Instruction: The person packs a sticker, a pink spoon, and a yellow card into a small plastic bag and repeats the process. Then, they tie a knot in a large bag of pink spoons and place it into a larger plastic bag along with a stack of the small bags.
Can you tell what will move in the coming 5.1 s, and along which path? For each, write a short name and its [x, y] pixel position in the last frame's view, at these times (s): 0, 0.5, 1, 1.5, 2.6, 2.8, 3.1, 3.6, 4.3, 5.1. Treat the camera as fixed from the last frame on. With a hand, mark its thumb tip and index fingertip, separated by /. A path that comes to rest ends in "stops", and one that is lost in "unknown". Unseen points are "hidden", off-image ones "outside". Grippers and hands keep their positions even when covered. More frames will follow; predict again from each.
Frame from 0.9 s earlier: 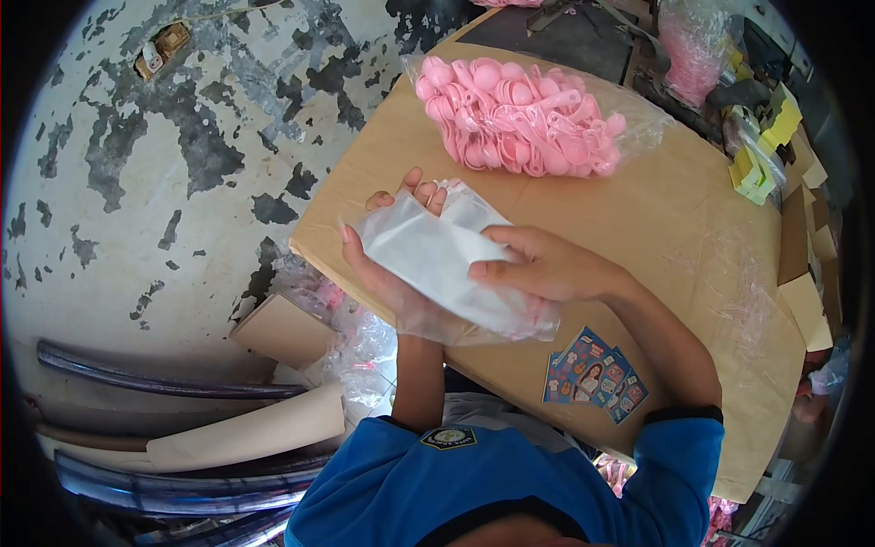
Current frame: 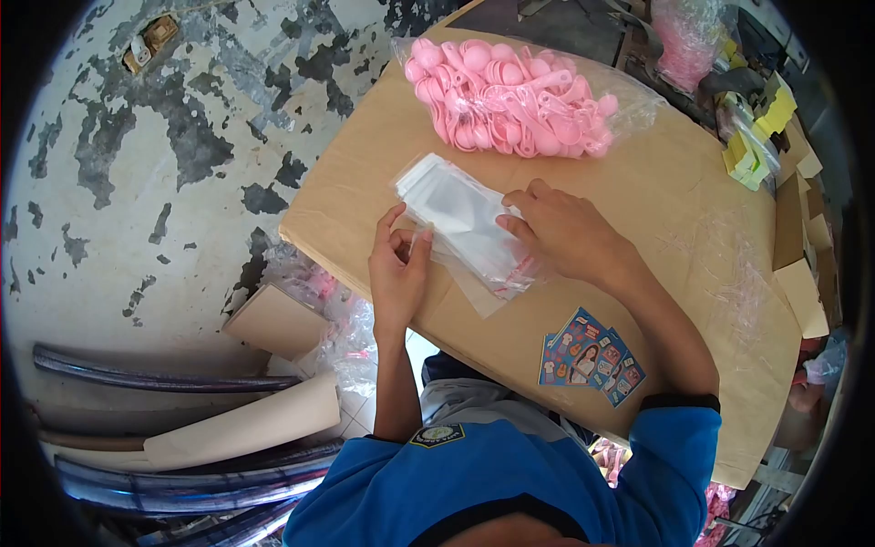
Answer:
large clear bag of pink spoons: [509, 100] [509, 100] [530, 98] [520, 94] [530, 96] [504, 100] [475, 100] [468, 96] [466, 97] [475, 95]
pink plastic spoon: hidden hidden hidden hidden hidden hidden hidden [588, 128] [649, 135] [649, 135]
pink plastic spoon: hidden hidden hidden hidden hidden hidden [554, 144] [573, 146] stops
left hand: [432, 232]/[407, 209] [438, 115]/[425, 88] [465, 60]/[458, 43] [428, 46]/[444, 43] [430, 57]/[442, 59] [415, 52]/[426, 56] [391, 58]/[398, 57] [388, 60]/[406, 61] stops
right hand: [509, 221]/[517, 204] [701, 57]/[685, 51] [629, 130]/[620, 125] [607, 132]/[611, 133] [605, 95]/[600, 75] [565, 117]/[558, 101] [540, 123]/[536, 108] [582, 116]/[574, 106] [634, 114]/[633, 106] [593, 141]/[591, 130]

